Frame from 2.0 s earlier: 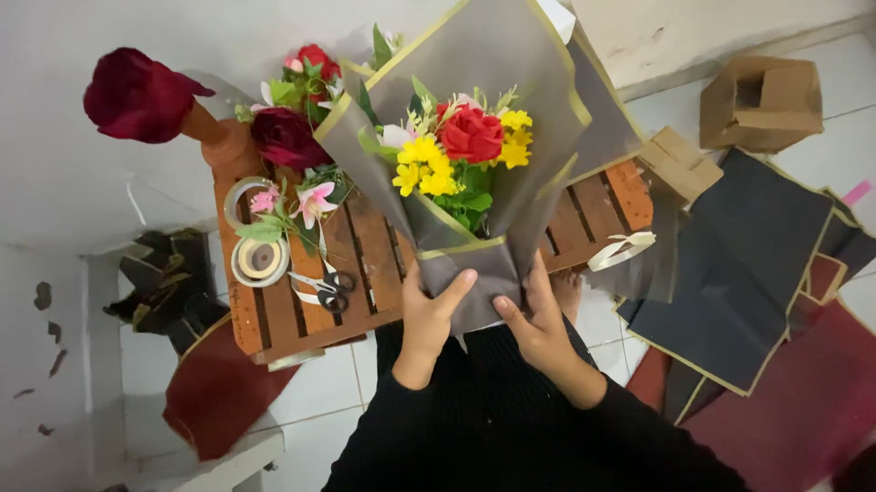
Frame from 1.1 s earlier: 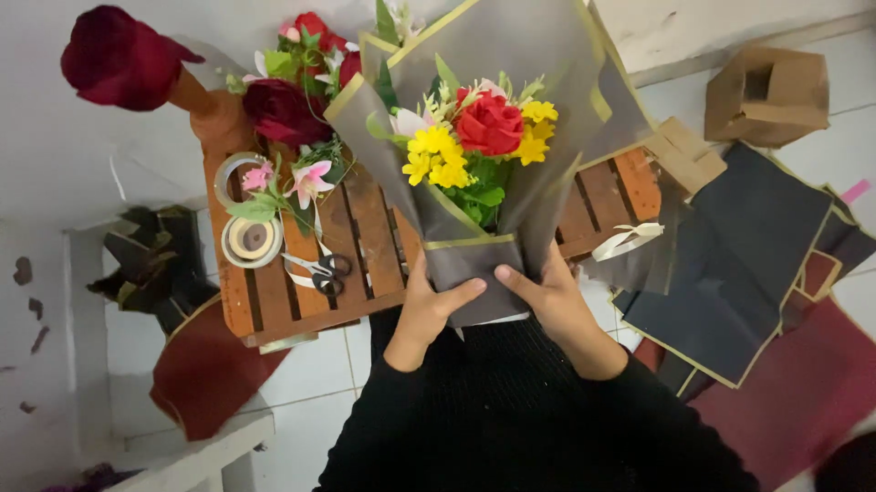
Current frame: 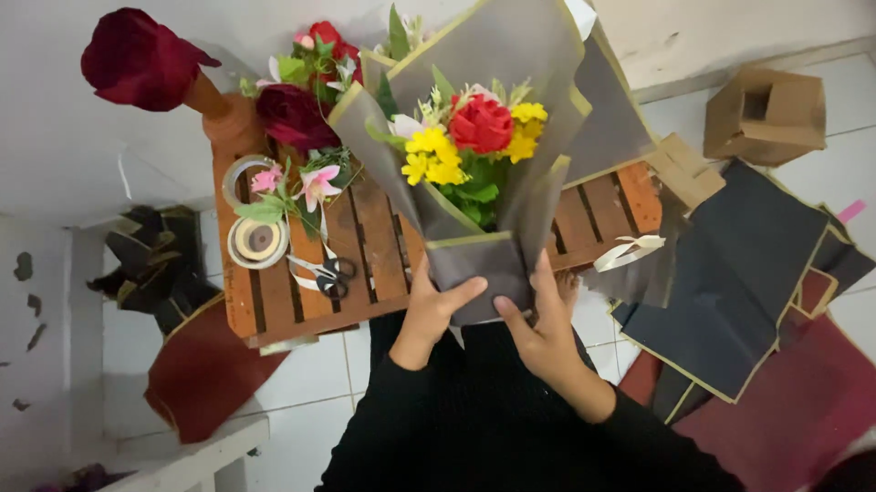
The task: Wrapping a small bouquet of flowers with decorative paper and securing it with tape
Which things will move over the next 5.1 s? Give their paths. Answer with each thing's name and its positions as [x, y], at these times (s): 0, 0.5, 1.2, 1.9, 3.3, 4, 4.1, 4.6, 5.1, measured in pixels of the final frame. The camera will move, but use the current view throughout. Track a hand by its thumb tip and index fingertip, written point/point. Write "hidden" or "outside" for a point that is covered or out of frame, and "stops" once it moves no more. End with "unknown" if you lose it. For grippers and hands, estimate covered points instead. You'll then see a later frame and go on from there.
flower bouquet wrapped in grey paper: [472, 164] [448, 161] [445, 162] [462, 165] [474, 159] [487, 156] [490, 158] [514, 160] [485, 176]
left hand: [495, 287]/[463, 237] [477, 274]/[446, 236] [476, 272]/[443, 231] [477, 280]/[436, 228] [489, 270]/[440, 217] [500, 273]/[458, 228] [500, 270]/[463, 224] [503, 253]/[473, 229] [459, 266]/[414, 227]
right hand: [505, 299]/[550, 238] [494, 288]/[509, 263] [498, 285]/[509, 261] [514, 290]/[526, 252] [513, 278]/[533, 236] [525, 272]/[540, 235] [524, 274]/[545, 234] [549, 237]/[577, 211] [506, 272]/[548, 238]

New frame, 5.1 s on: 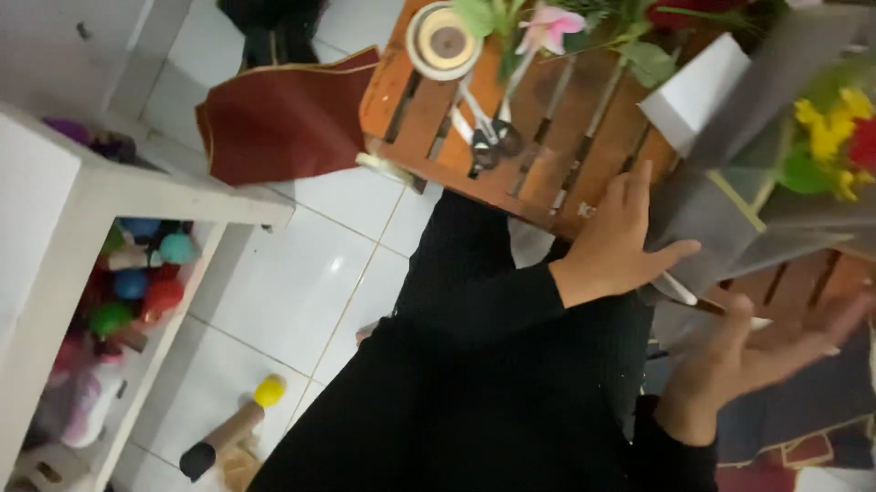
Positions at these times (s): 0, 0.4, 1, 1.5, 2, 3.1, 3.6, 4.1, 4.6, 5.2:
flower bouquet wrapped in grey paper: [787, 171] [681, 206] stops
black-handled scissors: [489, 133] [489, 133] [491, 131] [434, 195] [397, 197] [518, 124] stops
roll of clear tape: [387, 169] [387, 169] [389, 182] [386, 211] [368, 215] [376, 243] [382, 242] [392, 224] [397, 218] [397, 195]
left hand: [691, 246]/[648, 163] [382, 186]/[360, 165] [387, 176]/[379, 177] [374, 174]/[382, 174] [367, 184]/[372, 187] [374, 221]/[380, 219] [394, 206]/[398, 202] [395, 192]/[384, 182] [403, 180]/[394, 186] [380, 183]/[379, 171]
right hand: [756, 294]/[856, 303] [485, 193]/[495, 198] [491, 160]/[503, 119] [439, 222]/[432, 185] [398, 205]/[397, 194] [515, 145]/[531, 132] [386, 199]/[389, 188] [386, 163]/[393, 167] [394, 168]/[411, 135] [390, 140]/[380, 136]

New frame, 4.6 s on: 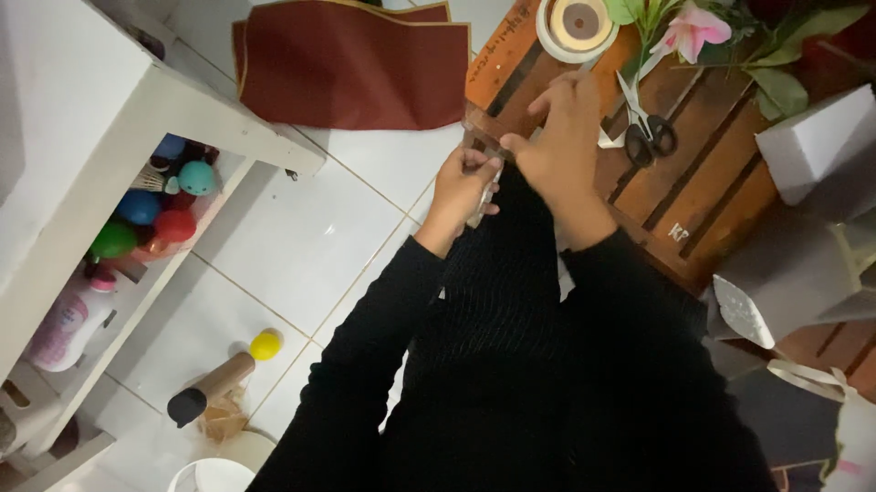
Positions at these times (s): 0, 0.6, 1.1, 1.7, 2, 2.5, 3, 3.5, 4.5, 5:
roll of clear tape: [482, 198] [481, 173] [482, 173] [480, 185] stops
left hand: [499, 159]/[486, 163] [466, 156]/[467, 142] [471, 136]/[461, 129] [468, 135]/[462, 125] [468, 134]/[463, 124] [461, 131]/[467, 114] [458, 141]/[463, 116] stops
right hand: [503, 145]/[537, 114] [520, 114]/[510, 107] [535, 131]/[524, 126] [541, 142]/[533, 140] [544, 144]/[535, 143] [503, 125]/[495, 124] [479, 114]/[483, 113] [485, 112]/[485, 115] stops

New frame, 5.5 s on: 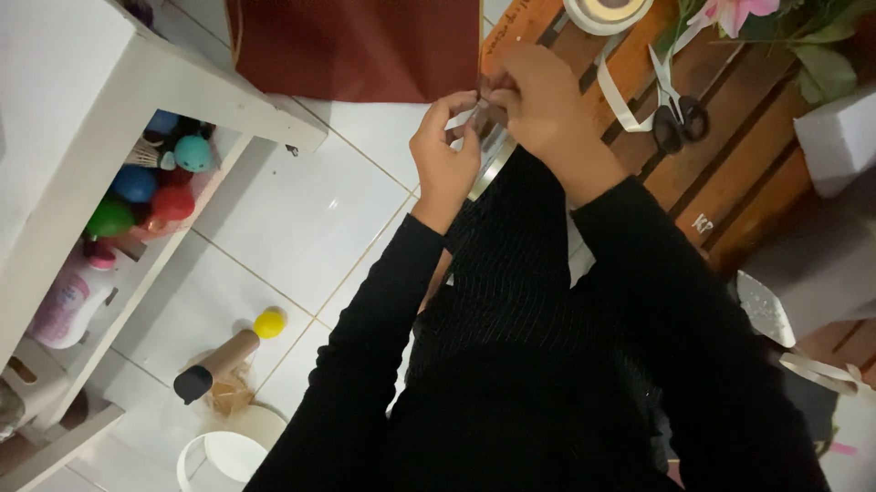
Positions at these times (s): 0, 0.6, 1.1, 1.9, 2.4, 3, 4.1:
flower bouquet wrapped in grey paper: [827, 254] [827, 254] [827, 254] [827, 254] [827, 254] outside outside
small piece of clear tape: [483, 101] [485, 101] [483, 103] [630, 262] outside outside outside
left hand: [466, 124]/[475, 101] [464, 131]/[477, 102] [463, 132]/[475, 104] [615, 248]/[614, 235] outside/[865, 266] outside/[863, 247] [853, 333]/outside
right hand: [502, 88]/[498, 94] [505, 88]/[491, 87] [502, 95]/[505, 83] [644, 276]/[653, 269] [863, 395]/outside [807, 342]/outside [851, 349]/outside

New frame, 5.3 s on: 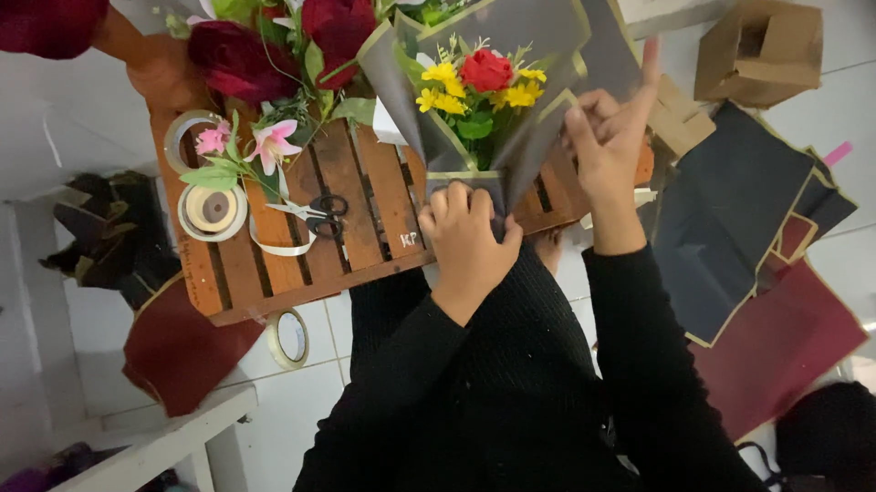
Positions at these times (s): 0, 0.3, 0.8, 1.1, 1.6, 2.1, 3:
small piece of clear tape: [652, 44] [658, 27] [520, 212] [512, 211] [502, 210] [500, 209] [499, 204]
left hand: [509, 224]/[484, 221] [505, 223]/[484, 221] [501, 216]/[485, 221] [499, 213]/[484, 223] [501, 218]/[483, 222] [497, 217]/[493, 209] [480, 218]/[494, 208]
right hand: [575, 104]/[658, 48] [575, 97]/[663, 36] [548, 228]/[541, 229] [522, 211]/[524, 214] [504, 209]/[516, 211] [501, 205]/[511, 205] [515, 203]/[511, 203]

